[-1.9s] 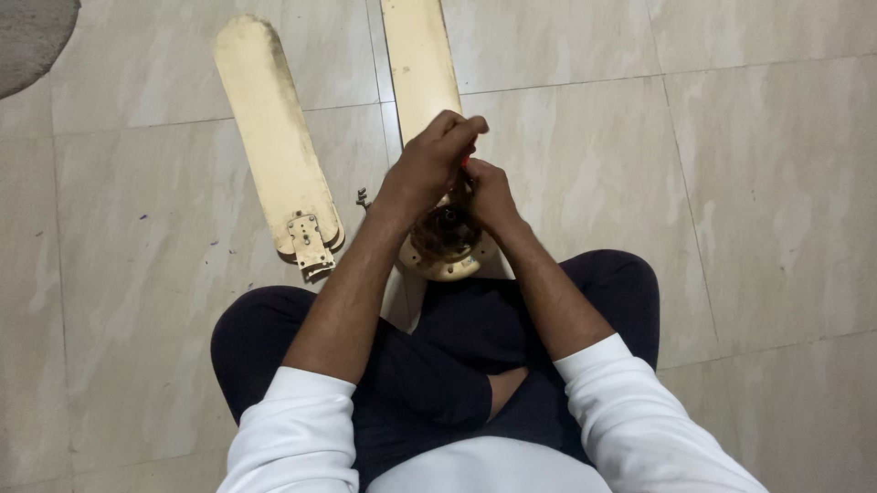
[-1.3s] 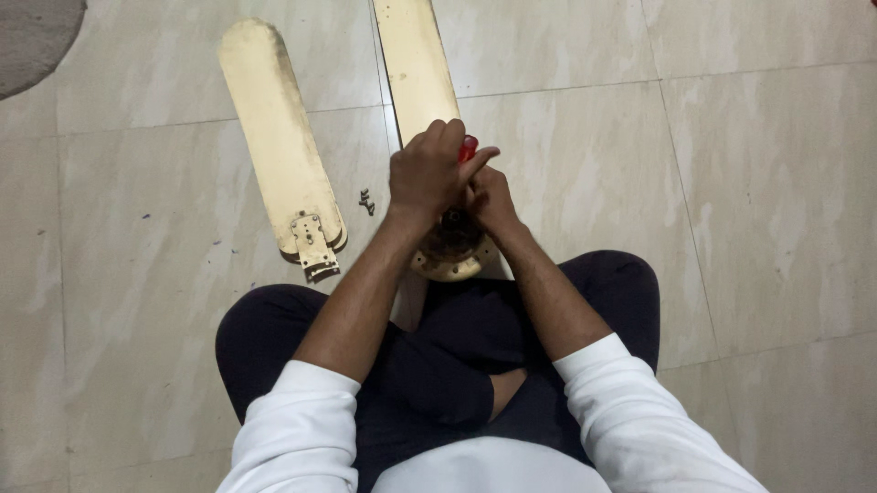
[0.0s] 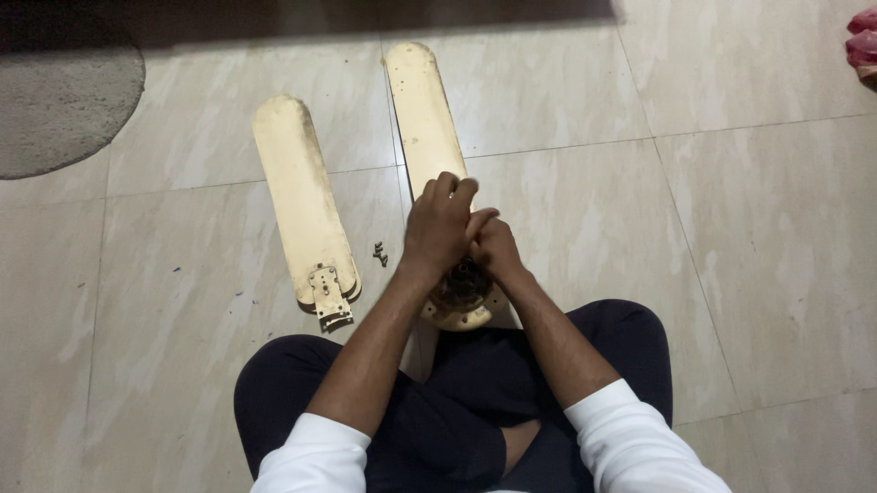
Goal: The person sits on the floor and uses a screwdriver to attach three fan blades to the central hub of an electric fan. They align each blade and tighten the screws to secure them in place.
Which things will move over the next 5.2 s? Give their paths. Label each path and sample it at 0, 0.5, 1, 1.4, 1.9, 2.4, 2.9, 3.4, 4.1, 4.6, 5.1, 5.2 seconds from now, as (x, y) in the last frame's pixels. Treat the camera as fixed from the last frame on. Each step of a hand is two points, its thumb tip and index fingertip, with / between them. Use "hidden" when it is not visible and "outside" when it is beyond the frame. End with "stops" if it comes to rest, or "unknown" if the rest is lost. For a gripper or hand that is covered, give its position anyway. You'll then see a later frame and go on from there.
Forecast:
red-handled screwdriver: (473, 236) (470, 218) (478, 221) (482, 231) (477, 226) (452, 211) stops
left hand: (492, 214)/(471, 187) (492, 224)/(475, 204) (494, 232)/(485, 202) (493, 232)/(513, 195) (489, 241)/(504, 193) (482, 205)/(452, 190) (473, 197)/(448, 185) stops
right hand: (461, 236)/(459, 230) (466, 236)/(467, 226) (468, 235)/(468, 228) (469, 227)/(468, 229) (469, 240)/(464, 233) (465, 238)/(467, 231) (468, 240)/(468, 239) stops

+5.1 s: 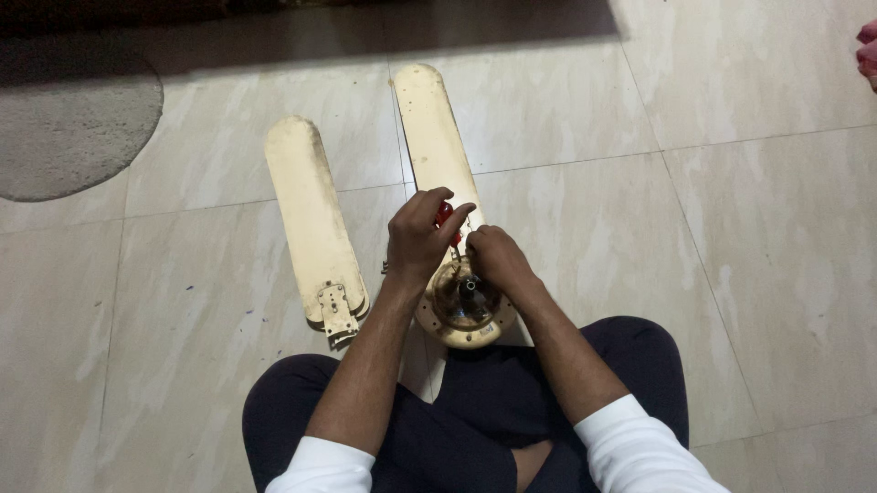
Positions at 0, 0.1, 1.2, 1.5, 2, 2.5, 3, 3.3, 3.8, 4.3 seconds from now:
red-handled screwdriver: (448, 223) (448, 222) (355, 225) (360, 229) (365, 229) (417, 266) (412, 285) (419, 253) (412, 292) hidden
cream fan blade with bracket: (436, 148) (436, 148) (436, 148) (436, 148) (436, 148) (432, 149) (464, 157) (492, 155) (507, 157) (507, 157)
round fan motor hub: (466, 301) (466, 301) (466, 301) (466, 301) (466, 301) (466, 301) (448, 290) (446, 289) (457, 285) (457, 276)
left hand: (472, 209)/(450, 196) (471, 209)/(450, 197) (345, 146)/(351, 167) (346, 147)/(353, 171) (352, 148)/(360, 168) (425, 211)/(412, 215) (442, 234)/(432, 226) (444, 244)/(435, 233) (442, 261)/(436, 241) (453, 295)/(452, 241)
right hand: (475, 251)/(473, 250) (474, 254)/(472, 250) (400, 248)/(400, 240) (387, 241)/(388, 239) (388, 241)/(391, 237) (471, 209)/(498, 195) (506, 217)/(505, 214) (512, 222)/(526, 212) (479, 255)/(480, 243) (471, 279)/(464, 234)

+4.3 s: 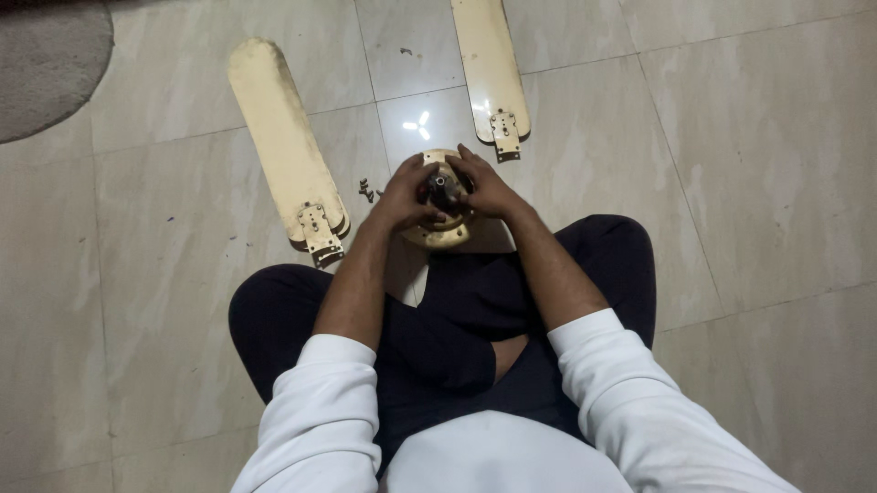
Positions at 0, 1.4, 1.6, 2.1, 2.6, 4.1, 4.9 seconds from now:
red-handled screwdriver: hidden (357, 199) (324, 200) (315, 225) (321, 171) (385, 167) (327, 142)
cream fan blade with bracket: (286, 148) (286, 148) (286, 148) (282, 140) (314, 69) (390, 46) (366, 61)
round fan motor hub: (441, 199) (408, 166) stops
left hand: (439, 218)/(435, 162) (364, 136)/(337, 125) (316, 141)/(301, 143) (303, 203)/(307, 208) (317, 116)/(317, 108) (397, 136)/(389, 96) (309, 90)/(299, 73)
right hand: (457, 202)/(447, 155) (446, 156)/(451, 140) (363, 173)/(367, 163) (330, 212)/(345, 202) (356, 109)/(360, 96) (424, 89)/(429, 85) (406, 80)/(415, 76)

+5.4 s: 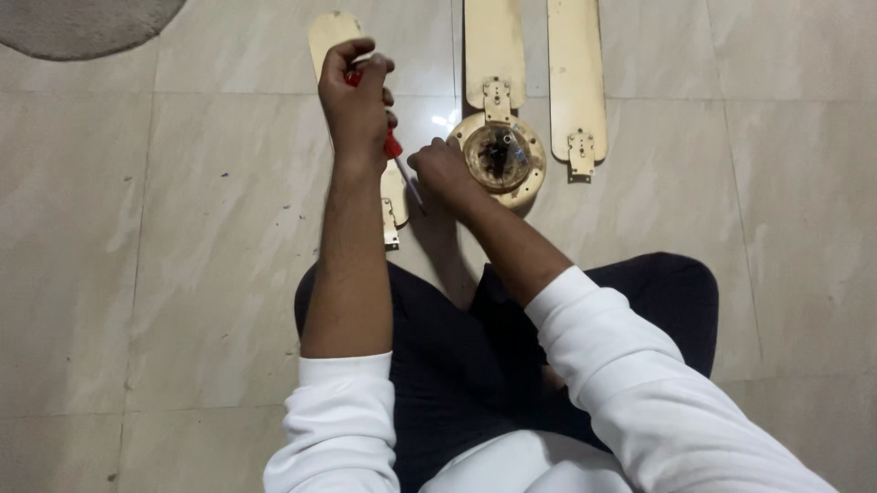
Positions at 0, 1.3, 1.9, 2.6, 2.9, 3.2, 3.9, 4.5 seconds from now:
red-handled screwdriver: (392, 147) (447, 184) (445, 192) (447, 193) (447, 195) (449, 194) (450, 191) (437, 101)
cream fan blade with bracket: (493, 58) (506, 38) (505, 36) (506, 38) (504, 40) (507, 38) (513, 29) outside
left hand: (380, 55)/(374, 43) (470, 133)/(471, 113) (476, 138)/(476, 115) (479, 140)/(481, 115) (480, 138)/(478, 110) (480, 140)/(474, 115) (482, 135)/(479, 111) (424, 61)/(429, 34)
right hand: (423, 181)/(422, 175) (521, 119)/(520, 113) (503, 122)/(506, 113) (501, 119)/(505, 111) (502, 125)/(504, 116) (501, 122)/(507, 114) (498, 120)/(513, 116) (508, 109)/(499, 97)

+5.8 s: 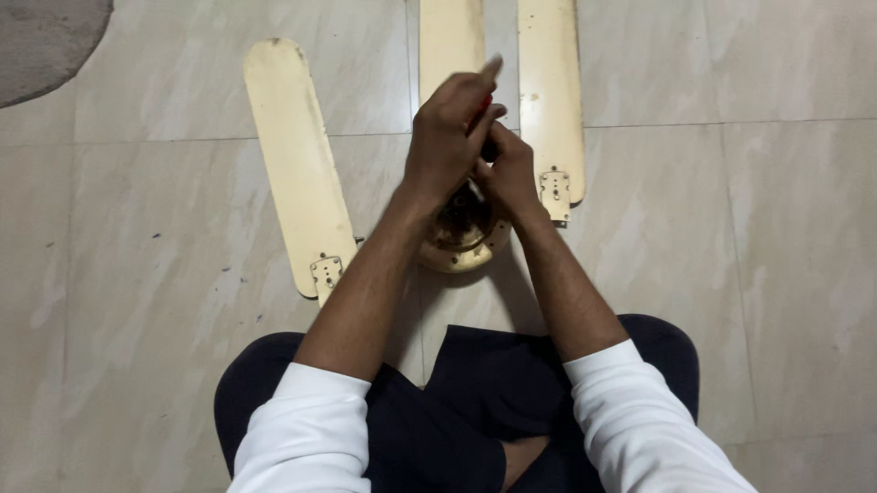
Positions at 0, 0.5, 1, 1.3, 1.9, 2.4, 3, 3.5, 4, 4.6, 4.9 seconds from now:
red-handled screwdriver: (484, 110) (508, 120) (513, 116) (503, 110) (500, 111) (516, 120) (503, 126) (503, 133) (504, 140) (497, 109) (488, 113)
left hand: (503, 109)/(501, 62) (516, 133)/(496, 85) (511, 123)/(516, 90) (512, 112)/(516, 76) (517, 114)/(514, 97) (519, 125)/(513, 97) (516, 118)/(520, 97) (506, 111)/(508, 94) (490, 90)/(483, 79) (495, 107)/(508, 77) (503, 109)/(496, 86)
right hand: (467, 152)/(474, 129) (490, 135)/(504, 114) (500, 131)/(502, 112) (483, 152)/(491, 116) (480, 152)/(493, 108) (485, 148)/(502, 107) (488, 141)/(494, 105) (508, 119)/(506, 114) (534, 110)/(494, 99) (495, 127)/(499, 106) (490, 129)/(487, 100)

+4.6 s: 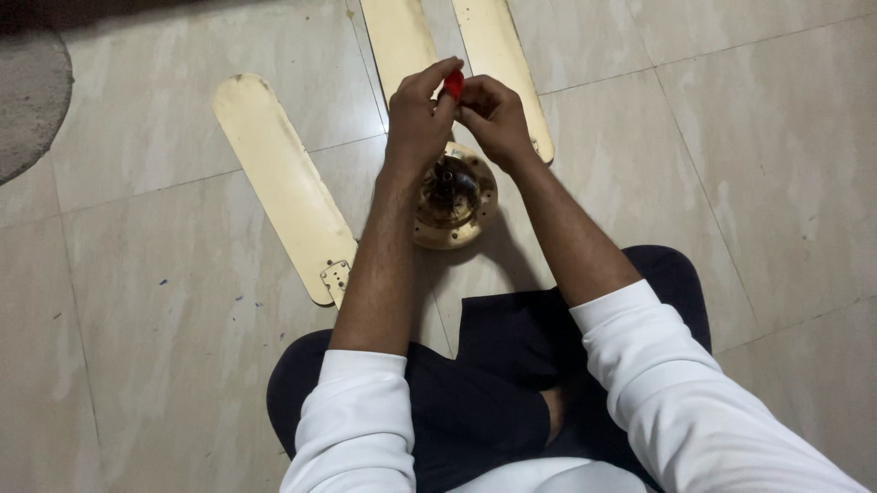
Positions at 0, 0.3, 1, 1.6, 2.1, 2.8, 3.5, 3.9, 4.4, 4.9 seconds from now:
red-handled screwdriver: (452, 90) (444, 95) (469, 98) (460, 96) (461, 93) (460, 89) (454, 107) stops
cream fan blade with bracket: (401, 48) (401, 48) (412, 66) (418, 66) (400, 65) (409, 67) (415, 68) (411, 69) stops
left hand: (451, 87)/(456, 57) (459, 87)/(448, 67) (400, 121)/(387, 84) (419, 134)/(406, 128) stops
right hand: (454, 109)/(453, 88) (450, 112)/(441, 84) (452, 112)/(466, 83) (443, 113)/(457, 91) (439, 107)/(462, 85) (432, 105)/(456, 60) (454, 84)/(471, 81) (450, 86)/(468, 80) (442, 85)/(482, 91) (438, 86)/(472, 80)

